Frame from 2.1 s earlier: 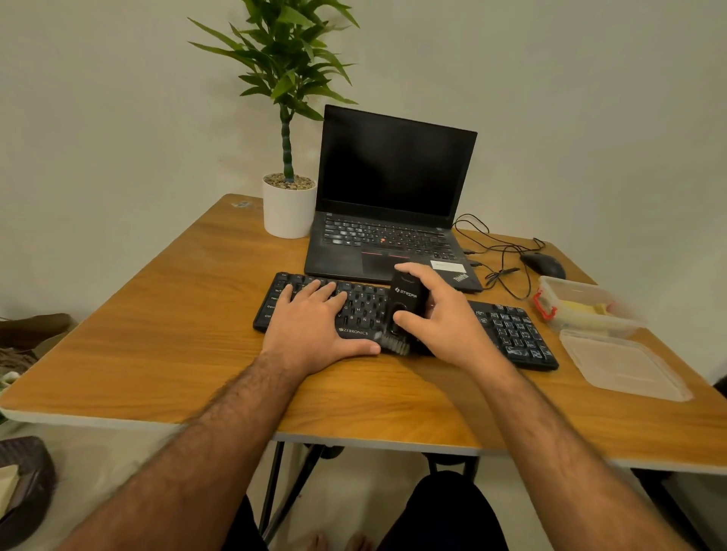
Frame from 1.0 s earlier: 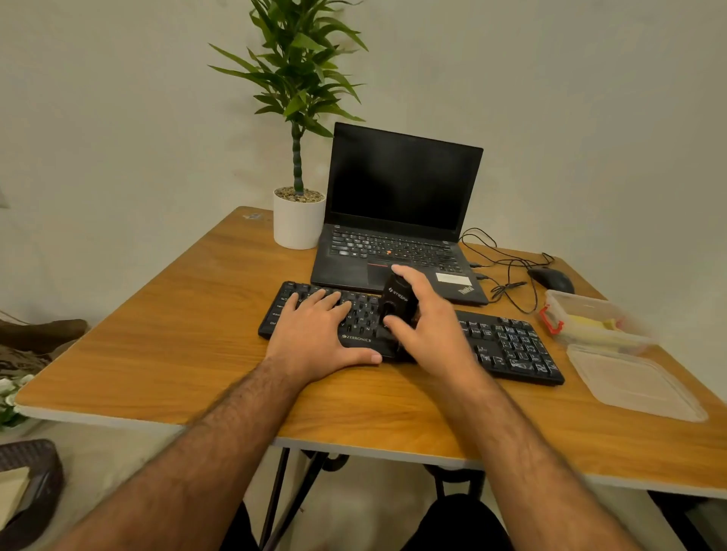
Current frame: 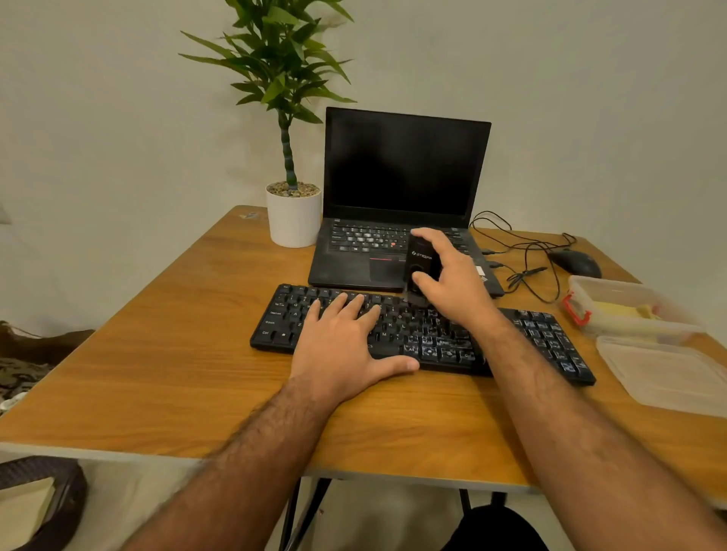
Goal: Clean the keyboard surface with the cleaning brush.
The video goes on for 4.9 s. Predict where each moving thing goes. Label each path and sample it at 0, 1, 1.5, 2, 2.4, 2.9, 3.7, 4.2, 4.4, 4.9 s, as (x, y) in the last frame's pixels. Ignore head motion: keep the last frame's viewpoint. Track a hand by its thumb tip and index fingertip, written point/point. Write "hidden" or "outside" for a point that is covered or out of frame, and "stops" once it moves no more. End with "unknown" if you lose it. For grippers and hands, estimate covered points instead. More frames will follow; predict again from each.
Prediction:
black cleaning brush: (421, 269) (430, 272) (432, 274) (410, 278) (422, 280) (442, 271) (434, 281) (436, 280) (429, 291) (436, 287)
left hand: (419, 362)/(378, 300) (419, 361)/(377, 301) (421, 367)/(381, 300) (421, 363)/(383, 302) (420, 363)/(383, 302) (433, 365)/(391, 301) stops
right hand: (414, 274)/(412, 229) (424, 275)/(426, 230) (426, 275)/(429, 230) (406, 279)/(409, 234) (418, 284)/(426, 237) (429, 277)/(448, 228) (425, 289)/(436, 239) (424, 285)/(437, 236) (419, 294)/(430, 246) (424, 292)/(436, 242)

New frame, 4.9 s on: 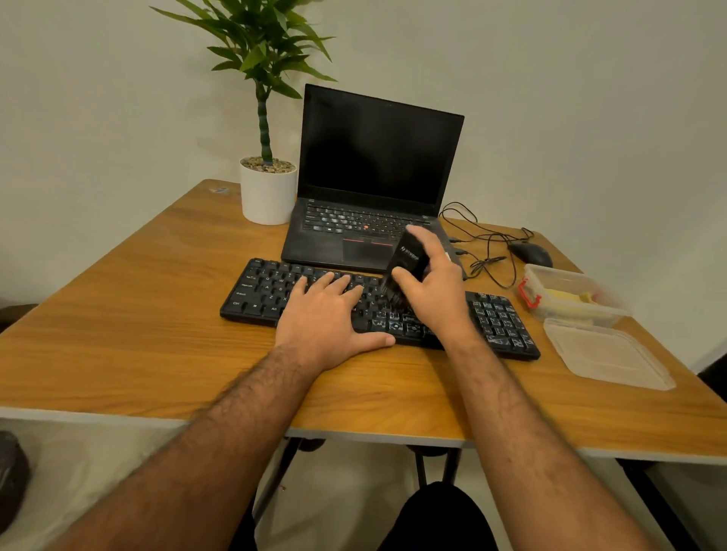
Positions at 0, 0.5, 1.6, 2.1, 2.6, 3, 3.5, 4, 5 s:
black cleaning brush: (406, 266) (400, 277) (396, 286) (398, 290) (392, 289) (391, 305) (400, 298) (389, 292) (409, 298)
right hand: (395, 270)/(408, 223) (393, 276)/(401, 229) (386, 288)/(391, 238) (386, 289)/(387, 239) (382, 291)/(374, 239) (385, 309)/(369, 259) (391, 299)/(378, 250) (379, 297)/(371, 247) (397, 303)/(399, 251)

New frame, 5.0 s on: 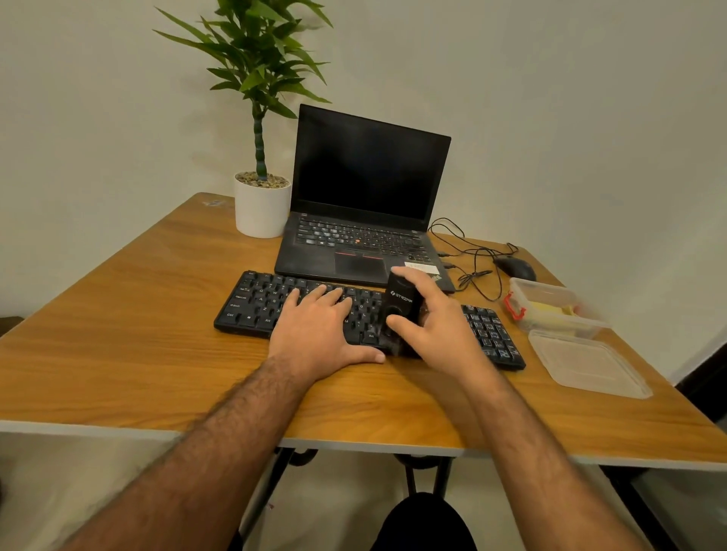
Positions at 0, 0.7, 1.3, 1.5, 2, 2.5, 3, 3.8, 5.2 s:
black cleaning brush: (400, 310) (440, 307) (415, 282) (419, 277) (402, 285) (404, 280) (419, 286) (427, 277) (426, 298)
left hand: (388, 354)/(350, 294) (389, 354)/(351, 293) (411, 354)/(377, 298) stops
right hand: (389, 314)/(390, 265) (429, 308)/(439, 258) (406, 282)/(416, 238) (412, 278)/(412, 234) (397, 289)/(391, 245) (398, 284)/(391, 238) (412, 285)/(405, 242) (418, 280)/(427, 237) (415, 301)/(427, 253)

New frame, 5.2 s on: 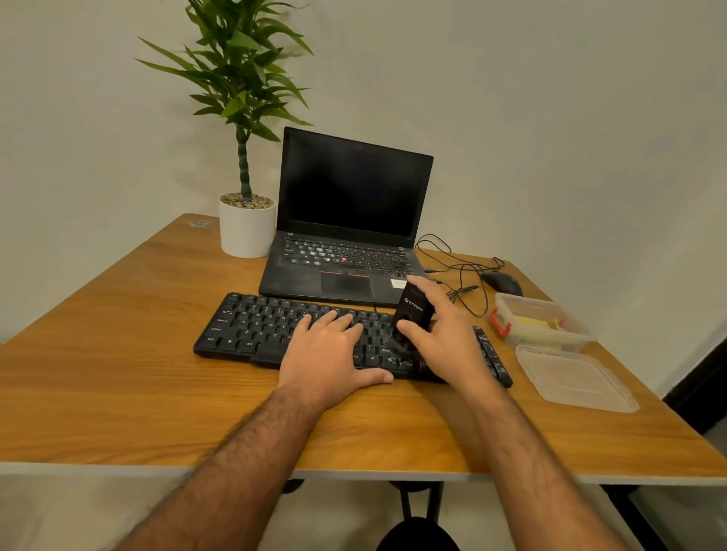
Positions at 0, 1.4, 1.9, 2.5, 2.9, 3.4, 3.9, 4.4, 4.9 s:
black cleaning brush: (410, 317) (403, 306) (394, 323) (394, 308) (388, 319) (419, 313) (416, 321) (415, 322) (409, 312)
right hand: (399, 320)/(410, 272) (392, 309)/(396, 258) (386, 328)/(386, 277) (383, 311)/(394, 263) (379, 324)/(383, 273) (409, 316)/(423, 266) (404, 324)/(419, 272) (401, 326)/(415, 273) (401, 314)/(407, 263)

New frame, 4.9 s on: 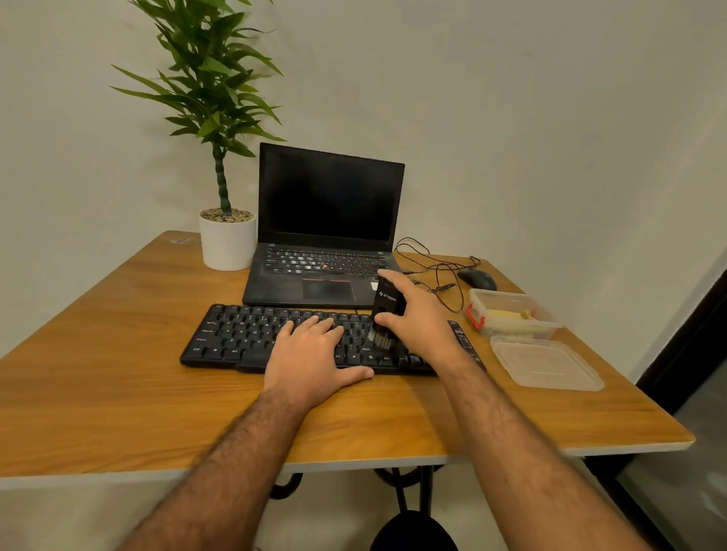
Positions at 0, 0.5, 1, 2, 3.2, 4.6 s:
black cleaning brush: (386, 311) (396, 286) (386, 293) (429, 289) (395, 299) (398, 290)
left hand: (375, 367)/(341, 321) (375, 367)/(342, 320) (377, 366)/(341, 318) (421, 362)/(382, 305) (398, 361)/(363, 317) (397, 359)/(364, 317)
right hand: (378, 313)/(382, 265) (388, 290)/(389, 249) (380, 297)/(382, 255) (424, 286)/(441, 254) (389, 295)/(395, 258) (392, 288)/(402, 251)

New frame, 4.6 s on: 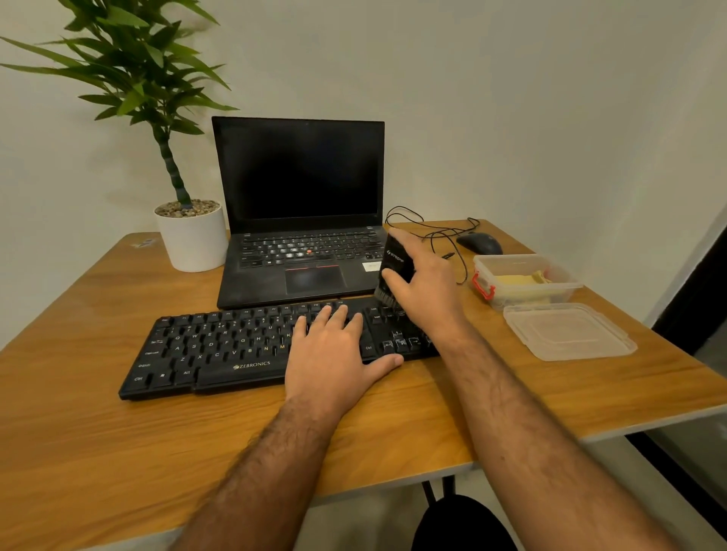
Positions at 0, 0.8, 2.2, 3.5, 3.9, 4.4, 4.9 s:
black cleaning brush: (394, 270) (408, 267) (381, 269) (410, 300) (421, 313) (430, 319) (406, 310)
right hand: (387, 269)/(393, 224) (400, 266)/(407, 223) (375, 269)/(378, 227) (400, 297)/(389, 248) (411, 313)/(397, 263) (420, 319)/(410, 268) (396, 308)/(391, 255)

